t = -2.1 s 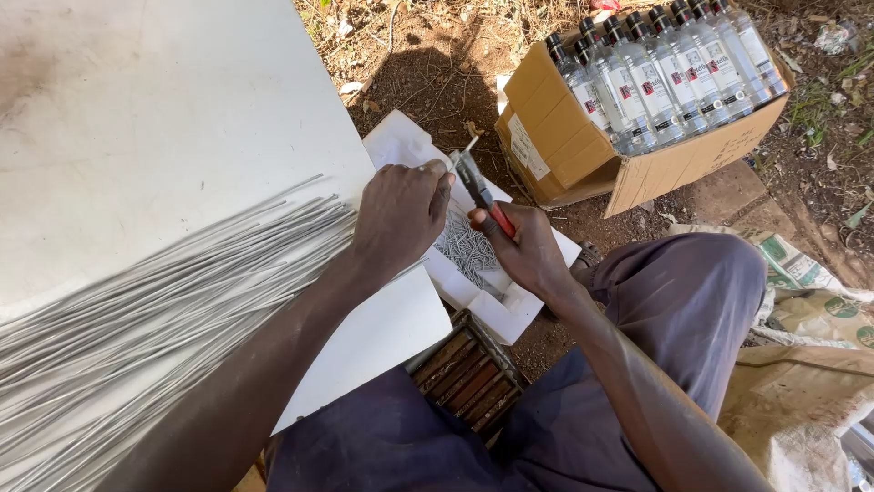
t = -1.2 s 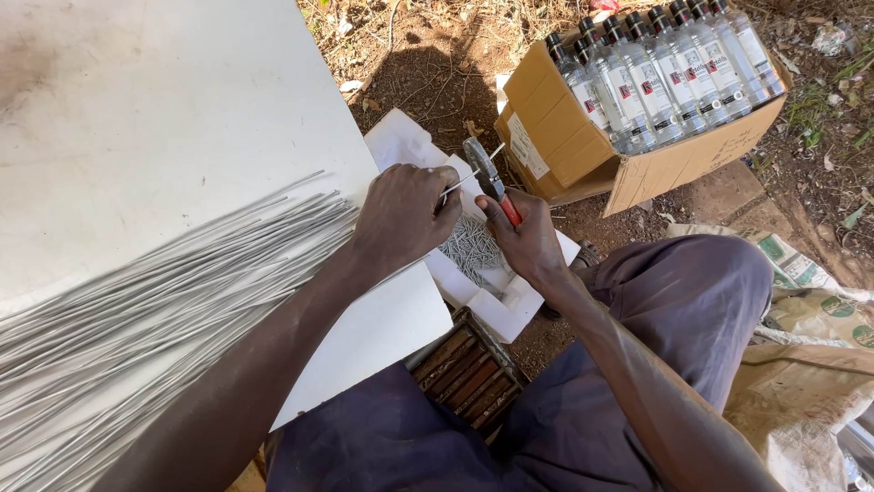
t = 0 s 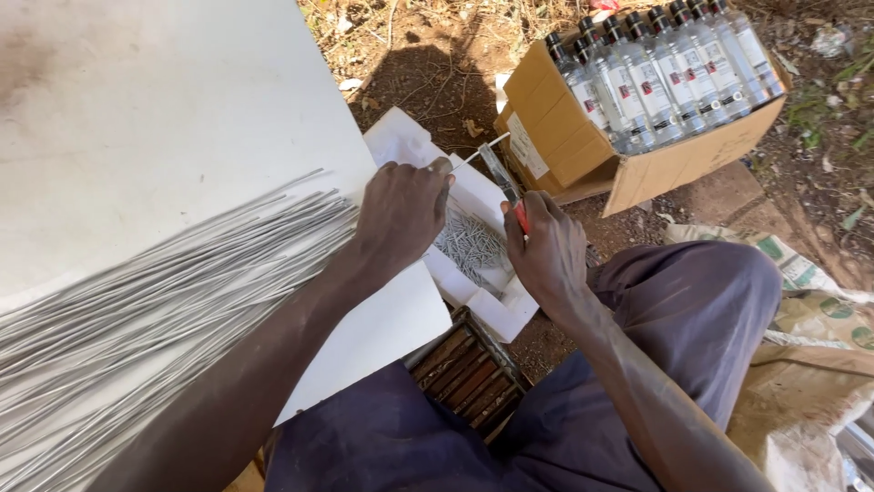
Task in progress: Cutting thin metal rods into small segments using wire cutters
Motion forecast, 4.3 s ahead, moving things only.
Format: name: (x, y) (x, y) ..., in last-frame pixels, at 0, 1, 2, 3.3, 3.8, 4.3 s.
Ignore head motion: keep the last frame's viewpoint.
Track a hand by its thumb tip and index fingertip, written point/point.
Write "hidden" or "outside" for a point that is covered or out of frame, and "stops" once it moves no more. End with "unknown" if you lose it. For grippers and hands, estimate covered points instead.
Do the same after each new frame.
red-handled cutting pliers: (512, 195) (490, 220) (479, 190) (482, 182) (482, 183) (486, 189)
left hand: (445, 181)/(448, 173) (442, 183)/(439, 195) (452, 176)/(447, 177) (453, 182)/(454, 183) (453, 183)/(453, 192) (451, 189)/(452, 193)
right hand: (502, 206)/(521, 223) (480, 223)/(490, 255) (474, 206)/(466, 232) (474, 197)/(474, 223) (473, 201)/(479, 228) (472, 203)/(483, 235)

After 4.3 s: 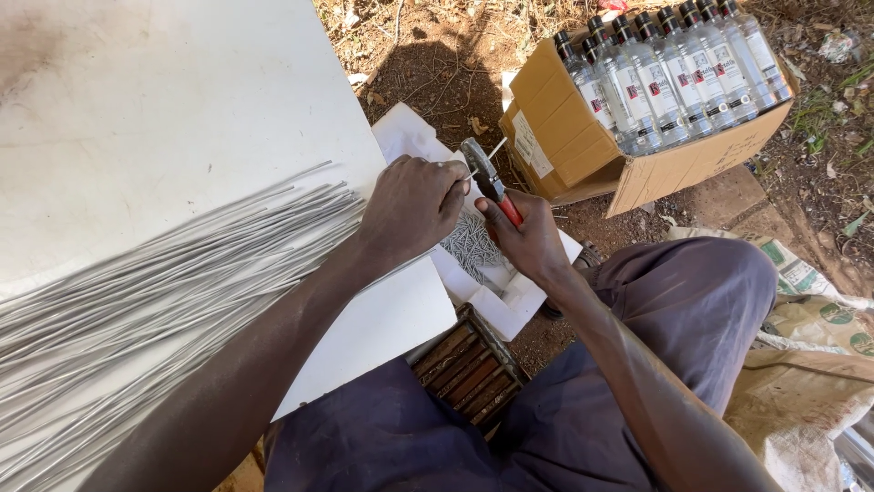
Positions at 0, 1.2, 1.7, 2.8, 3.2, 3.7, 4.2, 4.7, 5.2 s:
red-handled cutting pliers: (494, 187) (502, 205) (507, 208) (467, 194) (476, 181) (573, 146) (530, 190) (516, 184) (518, 181)
single thin metal rod: (470, 175) (464, 166) (460, 166) (443, 141) (468, 165) (493, 189) (482, 184) stops
left hand: (460, 187)/(460, 191) (448, 171)/(444, 194) (451, 179)/(451, 177) (441, 150)/(451, 122) (443, 148)/(455, 125) (471, 200)/(459, 208) stops
right hand: (480, 201)/(491, 233) (495, 222)/(516, 235) (503, 204)/(508, 247) (442, 235)/(446, 234) (446, 228)/(451, 224) (562, 148)/(543, 170) (521, 203)/(510, 220) (507, 195)/(511, 229) (509, 187)/(510, 227)

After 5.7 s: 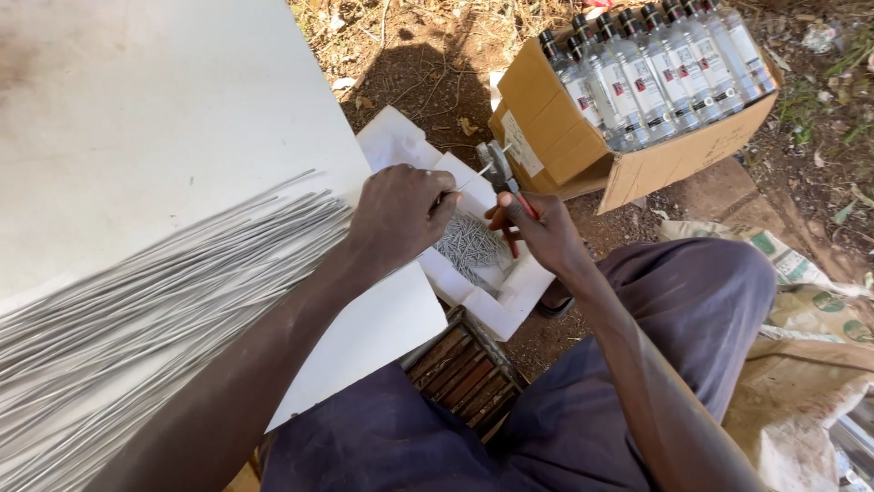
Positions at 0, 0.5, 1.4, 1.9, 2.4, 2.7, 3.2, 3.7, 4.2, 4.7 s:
red-handled cutting pliers: (507, 189) (513, 214) (502, 211) (491, 223) (513, 193) (524, 203) (486, 214) (484, 204) stops
right hand: (498, 191)/(491, 225) (525, 191)/(536, 245) (497, 211)/(509, 247) (485, 208)/(496, 250) (501, 207)/(496, 224) (520, 225)/(515, 243) (477, 228)/(475, 254) (489, 232)/(485, 201) (474, 225)/(465, 226) (479, 223)/(469, 236)

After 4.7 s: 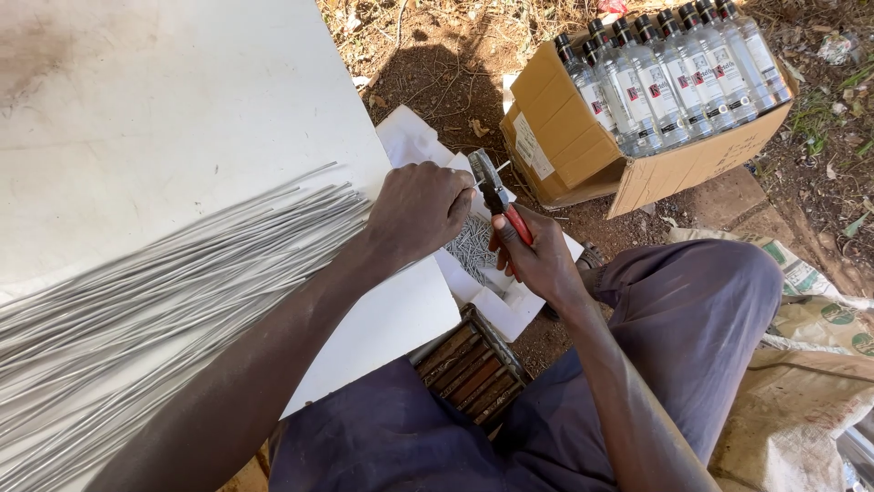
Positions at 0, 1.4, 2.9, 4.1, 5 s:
red-handled cutting pliers: (497, 201) (497, 222) (496, 215) (481, 208) (485, 205)
right hand: (496, 220)/(485, 233) (519, 219)/(480, 248) (490, 230)/(479, 236) (481, 230)/(470, 236) (471, 216)/(474, 253)

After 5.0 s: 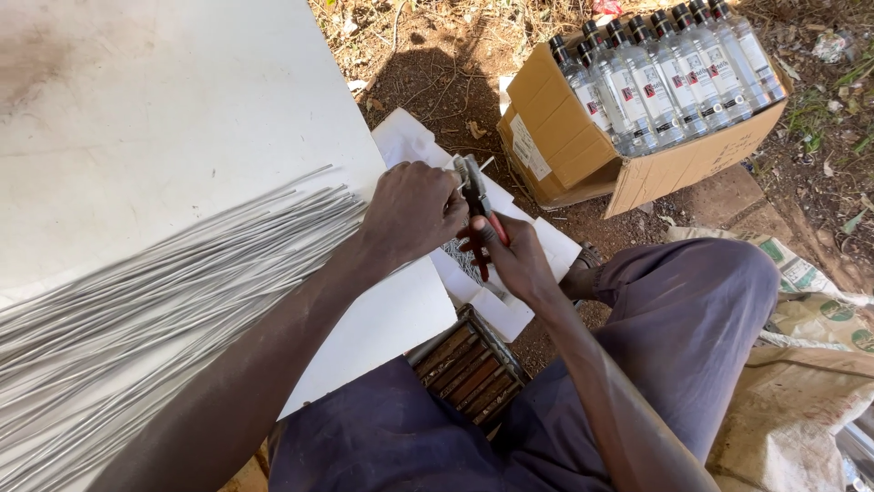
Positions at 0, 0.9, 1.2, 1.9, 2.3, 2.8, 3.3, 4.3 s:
red-handled cutting pliers: (479, 206) (505, 213) (499, 222) (513, 219) (516, 217) (501, 215) (497, 210) (479, 203)
right hand: (465, 217)/(469, 254) (490, 231)/(512, 230) (501, 215)/(480, 241) (521, 204)/(484, 234) (503, 228)/(492, 222) (496, 232)/(500, 254) (493, 228)/(498, 252) (477, 213)/(468, 235)

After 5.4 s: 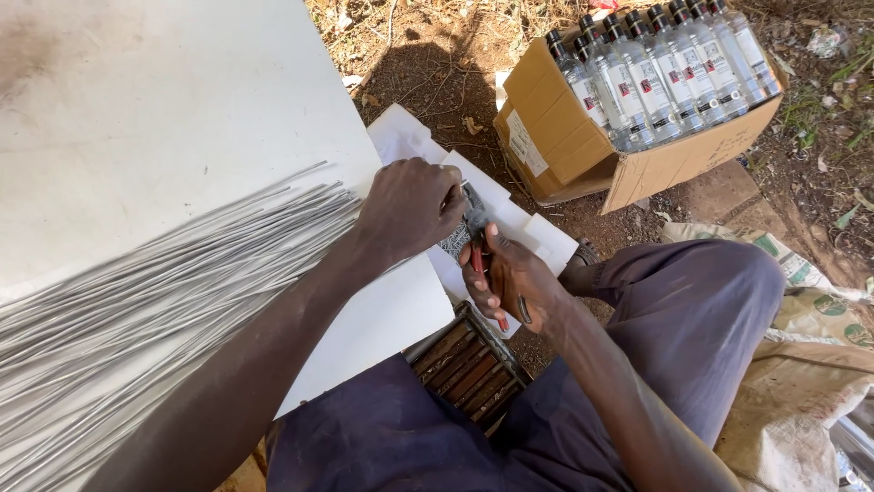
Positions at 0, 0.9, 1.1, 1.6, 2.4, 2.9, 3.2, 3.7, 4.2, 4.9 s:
red-handled cutting pliers: (479, 232) (488, 215) (499, 212) (503, 194) (479, 196) (484, 205) (491, 210) (498, 215) (483, 225) (488, 222)
right hand: (490, 221)/(461, 260) (488, 207)/(459, 227) (496, 207)/(471, 225) (486, 203)/(474, 216) (473, 207)/(468, 238) (476, 205)/(476, 241) (489, 220)/(486, 253) (488, 232)/(501, 228) (495, 217)/(460, 243) (478, 220)/(468, 237)

